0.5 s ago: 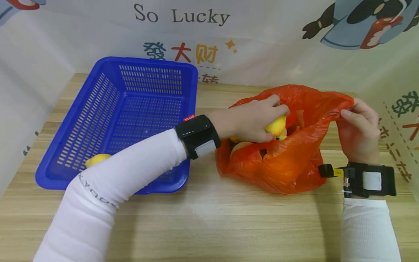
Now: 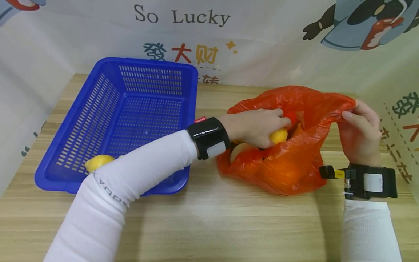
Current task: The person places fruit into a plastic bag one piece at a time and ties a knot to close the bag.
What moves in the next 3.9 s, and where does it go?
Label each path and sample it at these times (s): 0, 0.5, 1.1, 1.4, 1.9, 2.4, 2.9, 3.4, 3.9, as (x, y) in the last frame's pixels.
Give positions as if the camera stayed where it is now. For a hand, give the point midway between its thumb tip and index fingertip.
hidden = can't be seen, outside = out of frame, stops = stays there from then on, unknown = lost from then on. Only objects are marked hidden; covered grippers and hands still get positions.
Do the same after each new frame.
bumpy yellow fruit: (278, 135) (270, 147) hidden hidden hidden hidden (266, 152) stops
left hand: (271, 137) (266, 148) (268, 153) (269, 151) (268, 152) (266, 148) (254, 131) (179, 118) (139, 152)

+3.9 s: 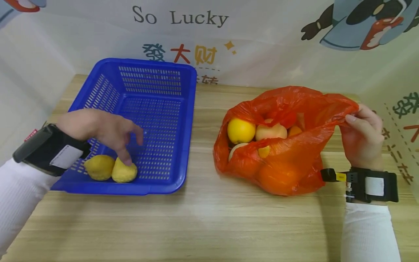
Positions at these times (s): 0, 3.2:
yellow pear: (124, 170) (265, 123)
left hand: (137, 152) (262, 129)

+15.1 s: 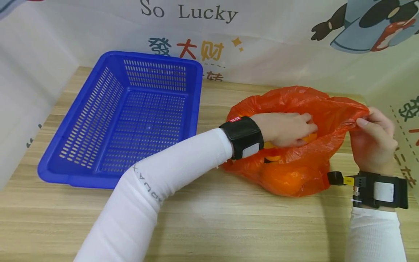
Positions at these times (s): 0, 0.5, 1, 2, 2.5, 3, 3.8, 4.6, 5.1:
red plastic bag: (290, 148) (289, 146) (287, 144) (279, 141) (274, 137) (272, 137) (285, 142) (273, 127) (271, 132)
left hand: (296, 138) (274, 115) (254, 87) (238, 88) (233, 89) (216, 91) (199, 96) (193, 65) (204, 86)

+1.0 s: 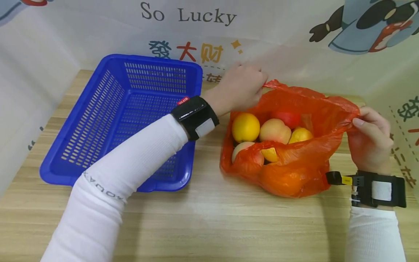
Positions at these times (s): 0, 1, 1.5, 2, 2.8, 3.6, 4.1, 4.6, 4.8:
red plastic bag: (287, 145) (278, 142) (274, 137) (271, 138) (284, 142) (272, 128) (270, 132) (272, 140) (273, 150)
left hand: (254, 89) (237, 89) (232, 91) (216, 92) (198, 98) (193, 67) (203, 88) (225, 118) (229, 136)

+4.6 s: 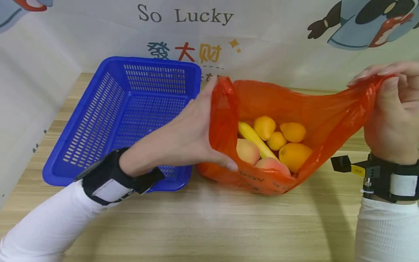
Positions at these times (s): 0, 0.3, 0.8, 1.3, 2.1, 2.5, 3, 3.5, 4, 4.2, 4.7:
red plastic bag: (270, 138) (271, 149) (271, 145) (263, 139) (262, 143) (263, 136) (266, 137) (265, 129) (265, 137) (259, 140) (256, 142)
left hand: (222, 117) (228, 135) (220, 122) (211, 114) (215, 112) (216, 114) (225, 124) (223, 86) (223, 86) (231, 90) (239, 90)
right hand: (359, 78) (374, 70) unknown

